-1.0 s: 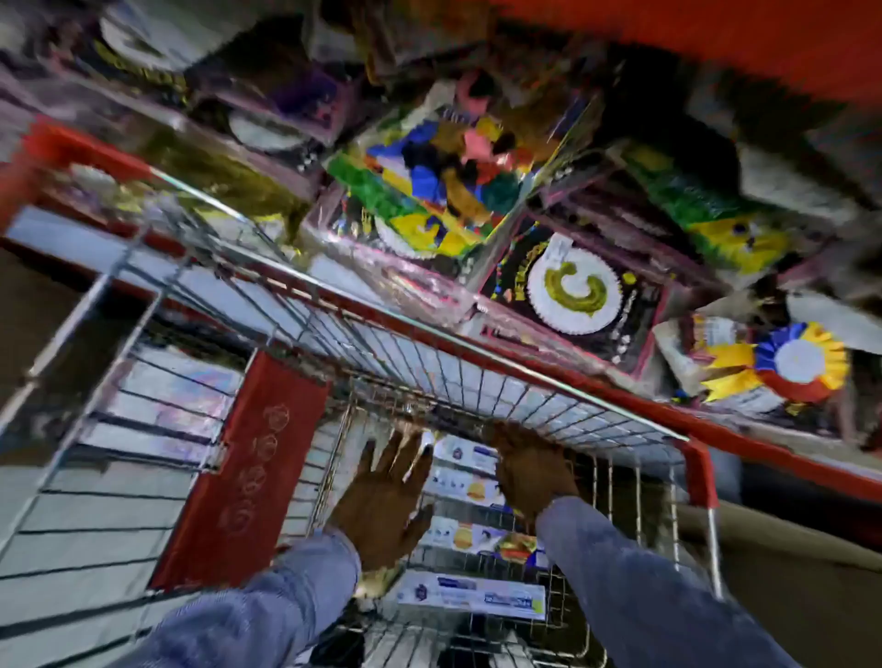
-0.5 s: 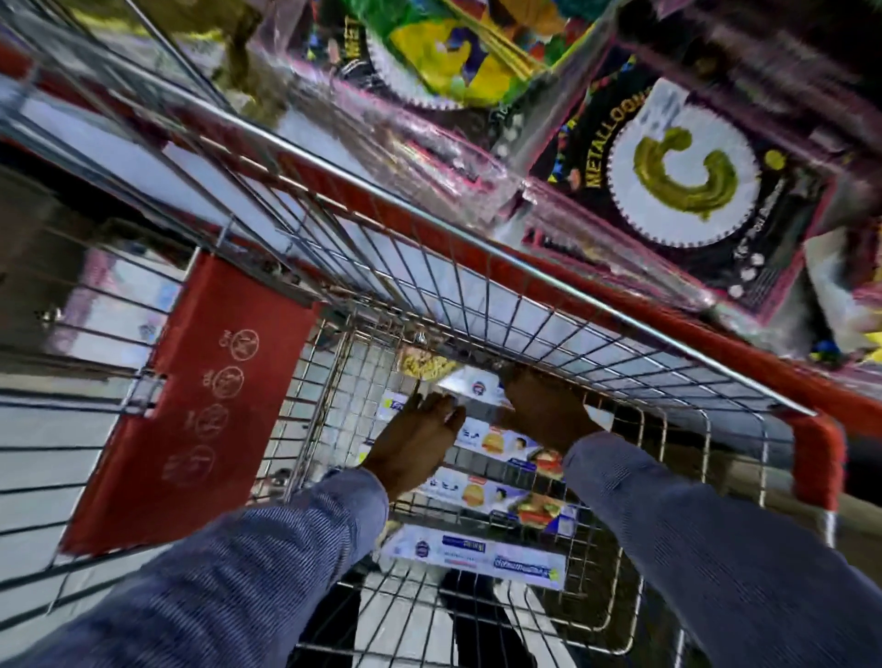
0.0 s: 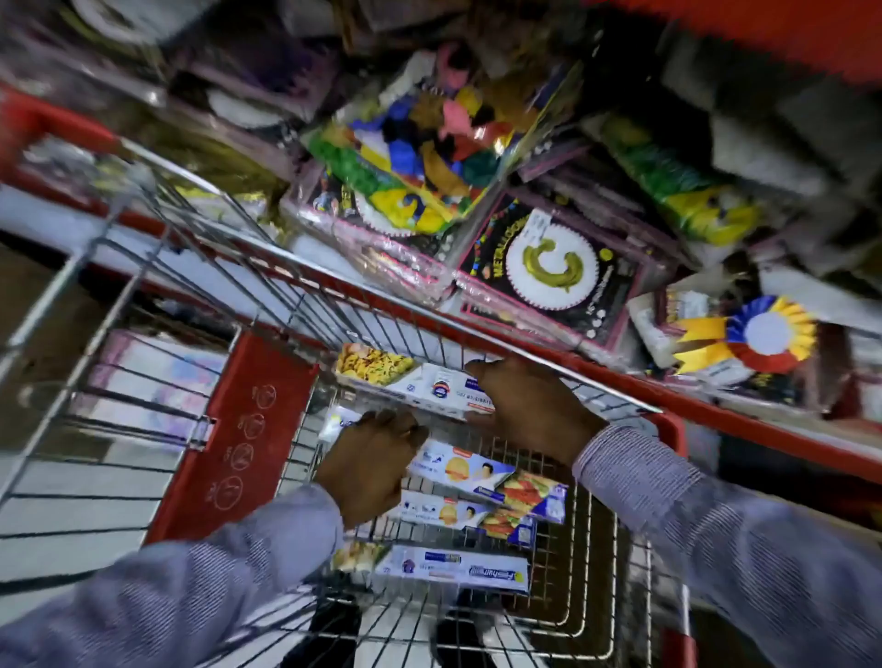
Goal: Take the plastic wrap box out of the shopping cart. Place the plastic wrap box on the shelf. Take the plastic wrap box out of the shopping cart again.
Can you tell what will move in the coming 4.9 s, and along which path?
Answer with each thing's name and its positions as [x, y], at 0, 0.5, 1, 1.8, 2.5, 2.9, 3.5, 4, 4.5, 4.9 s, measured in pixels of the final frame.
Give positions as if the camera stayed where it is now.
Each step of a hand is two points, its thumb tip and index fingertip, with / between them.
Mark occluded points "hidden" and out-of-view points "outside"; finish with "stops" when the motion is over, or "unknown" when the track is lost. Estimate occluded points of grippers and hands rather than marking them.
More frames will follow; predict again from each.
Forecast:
white Freshwrapp plastic wrap box: [455, 393] hidden hidden outside outside outside hidden hidden hidden hidden
white Freshwrapp plastic wrap box: [444, 464] [661, 8] hidden outside outside outside outside stops
white Freshwrapp plastic wrap box: [441, 512] [441, 512] [441, 512] [441, 512] [441, 512] [441, 512] [441, 512] [441, 512] [443, 509] [457, 474]
white Freshwrapp plastic wrap box: [433, 565] [433, 565] [433, 565] [433, 565] [433, 565] [433, 565] [433, 565] [433, 565] [411, 557] [430, 557]
left hand: [383, 493]/[411, 445] [306, 44]/outside unknown

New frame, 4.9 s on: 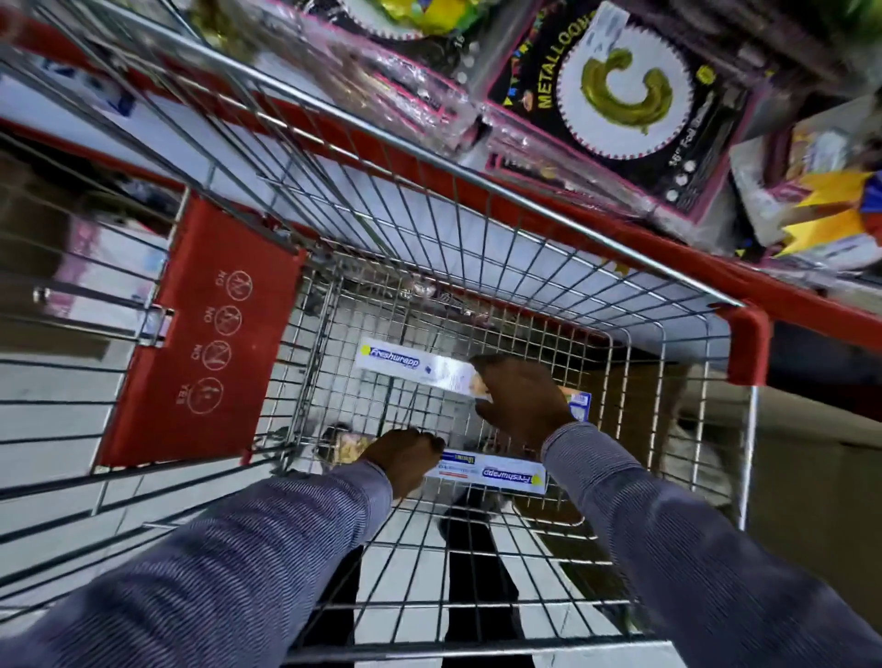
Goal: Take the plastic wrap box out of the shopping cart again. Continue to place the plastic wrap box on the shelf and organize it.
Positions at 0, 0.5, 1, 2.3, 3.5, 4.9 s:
white Freshwrapp plastic wrap box: [441, 464] [431, 368] hidden hidden hidden hidden
left hand: [416, 463]/[427, 446] [397, 403]/[424, 293] unknown
right hand: [479, 400]/[474, 357] [630, 49]/outside unknown

